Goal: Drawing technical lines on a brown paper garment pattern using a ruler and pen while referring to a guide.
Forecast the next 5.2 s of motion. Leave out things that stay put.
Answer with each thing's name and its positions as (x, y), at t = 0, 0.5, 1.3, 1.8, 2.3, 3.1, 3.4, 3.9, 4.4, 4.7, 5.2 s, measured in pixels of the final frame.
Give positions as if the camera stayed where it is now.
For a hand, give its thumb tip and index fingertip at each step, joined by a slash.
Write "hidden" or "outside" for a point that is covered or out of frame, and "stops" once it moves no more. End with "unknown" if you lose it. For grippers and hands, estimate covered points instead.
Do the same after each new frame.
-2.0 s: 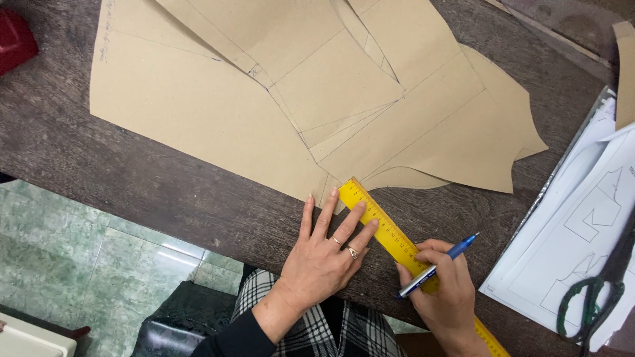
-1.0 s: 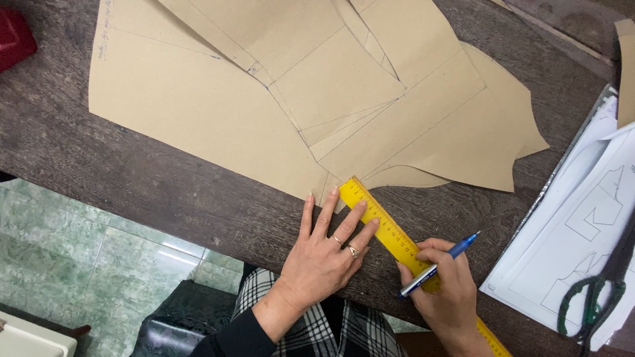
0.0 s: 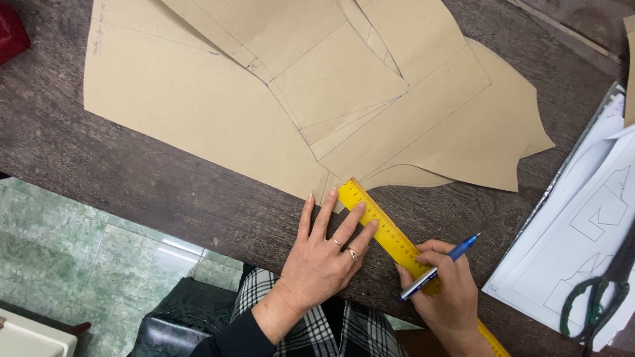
yellow ruler: (440, 287) (440, 286) (439, 285) (438, 286) (436, 285) (436, 292) (433, 297) (436, 298) stops
blue and silver pen: (440, 267) (441, 268) (441, 267) (440, 268) (440, 268) (473, 233) (397, 152) (367, 147) (366, 151) (366, 152) (456, 268)
left hand: (367, 253)/(375, 222) (364, 255)/(375, 223) (364, 255)/(375, 222) (364, 255)/(375, 222) (364, 256)/(375, 222) (372, 253)/(377, 222) (372, 244)/(378, 216) (373, 241)/(379, 214) (375, 239)/(379, 213) (375, 239)/(380, 213) (379, 234)/(398, 216)
right hand: (400, 270)/(420, 260) (402, 269)/(421, 260) (402, 270)/(421, 260) (400, 270)/(420, 261) (400, 270)/(420, 261) (449, 221)/(425, 199) (362, 167)/(359, 168) (347, 165)/(356, 171) (345, 167)/(355, 173) (346, 166)/(358, 174) (427, 247)/(419, 229)

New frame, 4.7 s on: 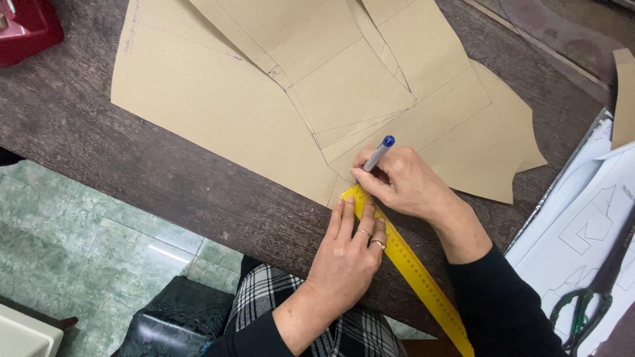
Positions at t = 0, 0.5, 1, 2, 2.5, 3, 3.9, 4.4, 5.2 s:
yellow ruler: (434, 298) (432, 304) (494, 298) (557, 230) (560, 221) (569, 213) (568, 210) stops
blue and silver pen: (374, 159) (452, 272) (481, 290) (513, 204) (519, 196) (530, 191) stops
left hand: (377, 241)/(383, 216) (380, 237)/(399, 221) (450, 239)/(421, 211) (473, 169)/(492, 138) (466, 173)/(494, 140) stops
right hand: (355, 170)/(365, 179) (426, 251)/(419, 233) (450, 269)/(468, 251) (490, 185)/(508, 172) (496, 175)/(509, 163) (508, 175)/(515, 161) (498, 172)/(509, 165) (496, 176)/(508, 169) (497, 175)/(510, 172)

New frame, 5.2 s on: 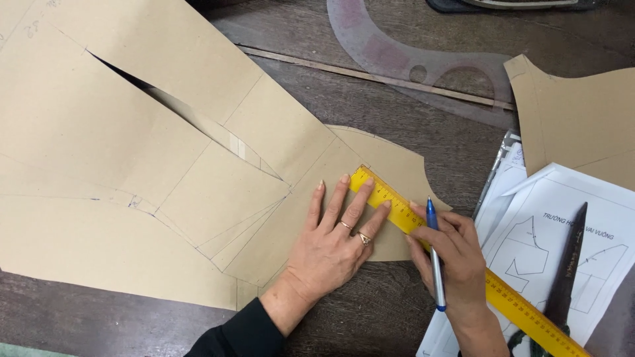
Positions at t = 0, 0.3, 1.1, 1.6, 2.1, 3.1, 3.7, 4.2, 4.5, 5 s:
yellow ruler: (473, 274) (474, 273) (474, 272) (475, 272) (475, 271) (471, 274) (469, 277) (480, 288) (478, 291) (349, 326)
blue and silver pen: (436, 254) (436, 254) (438, 253) (437, 253) (438, 251) (386, 127) (372, 130) (475, 237) (471, 272) (336, 342)
left hand: (375, 239)/(388, 204) (375, 241)/(388, 204) (377, 239)/(390, 204) (375, 241)/(390, 204) (375, 241)/(389, 203) (375, 241)/(389, 205) (373, 240)/(388, 205) (376, 244)/(387, 206) (372, 247)/(383, 213) (287, 346)/(284, 318)
right hand: (407, 235)/(415, 233) (409, 234)/(415, 234) (408, 235)/(416, 234) (408, 234)/(416, 233) (407, 235)/(415, 230) (359, 151)/(364, 154) (354, 153)/(360, 153) (449, 228)/(440, 211) (445, 270)/(455, 249) (317, 346)/(309, 329)

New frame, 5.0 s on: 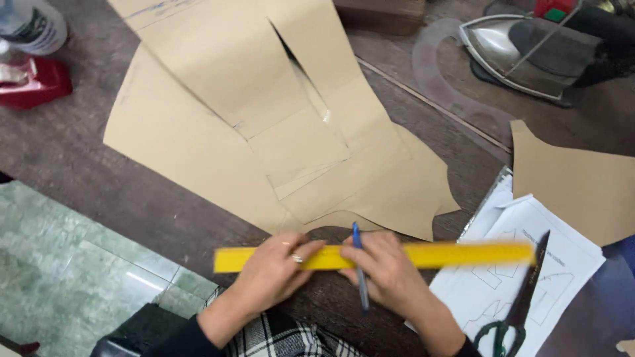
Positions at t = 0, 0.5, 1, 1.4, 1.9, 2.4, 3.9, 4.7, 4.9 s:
yellow ruler: (372, 257) (316, 217) (316, 217) (320, 220) stops
blue and silver pen: (360, 266) (409, 180) (410, 183) (413, 185) stops
left hand: (315, 267)/(322, 241) (278, 254)/(264, 232) (294, 243)/(290, 231) (299, 246)/(293, 235) (303, 245)/(296, 235) (304, 243)/(296, 233) (304, 245)/(296, 234) (295, 244)/(298, 233) (298, 245)/(299, 233)
right hand: (341, 270)/(344, 249) (376, 192)/(395, 163) (375, 196)/(397, 168) (377, 198)/(400, 168) (379, 199)/(404, 166) (382, 194)/(406, 166) stops

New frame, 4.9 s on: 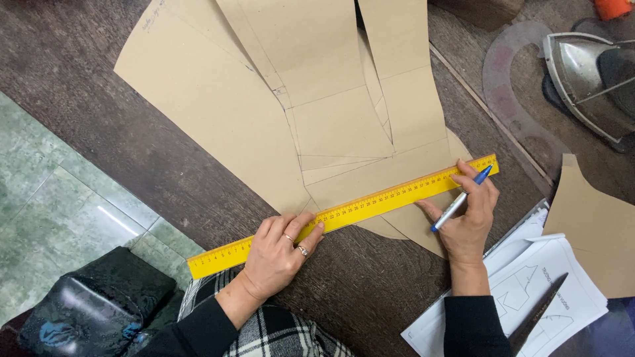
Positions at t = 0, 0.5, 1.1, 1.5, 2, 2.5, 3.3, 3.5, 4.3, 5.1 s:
yellow ruler: (348, 213) (349, 213) (347, 213) (348, 213) (347, 213) (348, 214) (347, 214) (347, 214) (344, 216) (423, 225)
blue and silver pen: (461, 199) (461, 199) (460, 198) (464, 201) (365, 200) (355, 199) (491, 156) (494, 154) (511, 226) (446, 241)
left hand: (316, 235)/(322, 223) (310, 232)/(322, 223) (351, 261)/(363, 234) (364, 243)/(380, 221) (357, 248)/(349, 232) (358, 248)/(352, 233) (358, 244)/(381, 220) (358, 244)/(380, 218) (318, 243)/(317, 217) outside
right hand: (417, 201)/(454, 178) (416, 201)/(454, 177) (416, 200)/(452, 176) (428, 196)/(457, 176) (343, 209)/(339, 206) (334, 207)/(331, 204) (466, 161)/(462, 164) (470, 158)/(465, 164) (487, 211)/(481, 198) (418, 243)/(439, 221)

